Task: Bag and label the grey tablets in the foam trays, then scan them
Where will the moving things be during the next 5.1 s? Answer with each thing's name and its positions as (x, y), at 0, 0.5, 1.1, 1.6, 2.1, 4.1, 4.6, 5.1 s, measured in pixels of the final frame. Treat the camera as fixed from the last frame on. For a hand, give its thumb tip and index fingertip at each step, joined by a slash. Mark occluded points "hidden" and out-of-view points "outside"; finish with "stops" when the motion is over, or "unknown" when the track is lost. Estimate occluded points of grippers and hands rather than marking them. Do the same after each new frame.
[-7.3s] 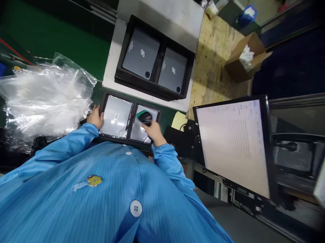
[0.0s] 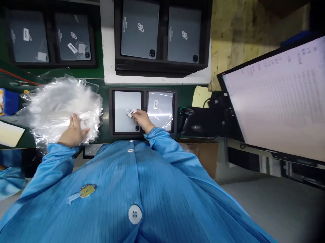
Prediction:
grey tablet: (127, 111) (127, 111) (121, 105) (122, 109) (117, 108) stops
grey tablet: (160, 111) (160, 111) (160, 111) (160, 111) (160, 111) (160, 111) (162, 104) (163, 103)
clear plastic bag: (160, 113) (160, 113) (160, 113) (160, 113) (160, 110) (84, 109) hidden hidden
white barcode label: (132, 113) (148, 114) (133, 113) hidden hidden hidden hidden hidden
left hand: (92, 126)/(77, 118) (141, 124)/(143, 118) (134, 117)/(131, 116) (137, 121)/(138, 118) (167, 128)/(165, 123) (89, 124)/(84, 123) (156, 120)/(154, 105) (156, 114)/(155, 101)
right hand: (131, 114)/(132, 115) (147, 113)/(151, 115) (134, 116)/(135, 116) (164, 119)/(164, 122) (181, 122)/(179, 125) (153, 110)/(154, 109) (153, 113)/(153, 114) (154, 112)/(153, 114)

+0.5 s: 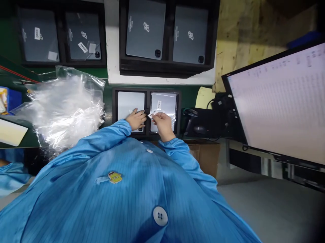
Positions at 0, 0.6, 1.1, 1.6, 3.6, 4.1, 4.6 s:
grey tablet: (131, 110) (125, 105) (125, 109) (119, 108) stops
grey tablet: (164, 111) (164, 111) (164, 111) (164, 111) (164, 111) (166, 106) (166, 104)
clear plastic bag: (165, 110) (165, 110) (165, 110) (163, 111) (89, 110) hidden hidden
white barcode label: (151, 115) (137, 114) hidden hidden hidden hidden hidden
left hand: (144, 125)/(147, 119) (138, 118)/(135, 117) (140, 122)/(142, 119) (170, 129)/(168, 125) (93, 125)/(88, 124) (159, 121)/(157, 106) (160, 116)/(159, 102)
right hand: (151, 114)/(154, 117) (137, 117)/(139, 117) (168, 120)/(167, 123) (185, 124)/(183, 127) (156, 111)/(158, 111) (156, 114)/(156, 115) (158, 113)/(156, 115)

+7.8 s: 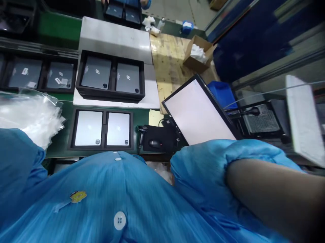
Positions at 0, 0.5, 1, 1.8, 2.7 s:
white barcode label: hidden hidden (167, 116) (132, 136) hidden

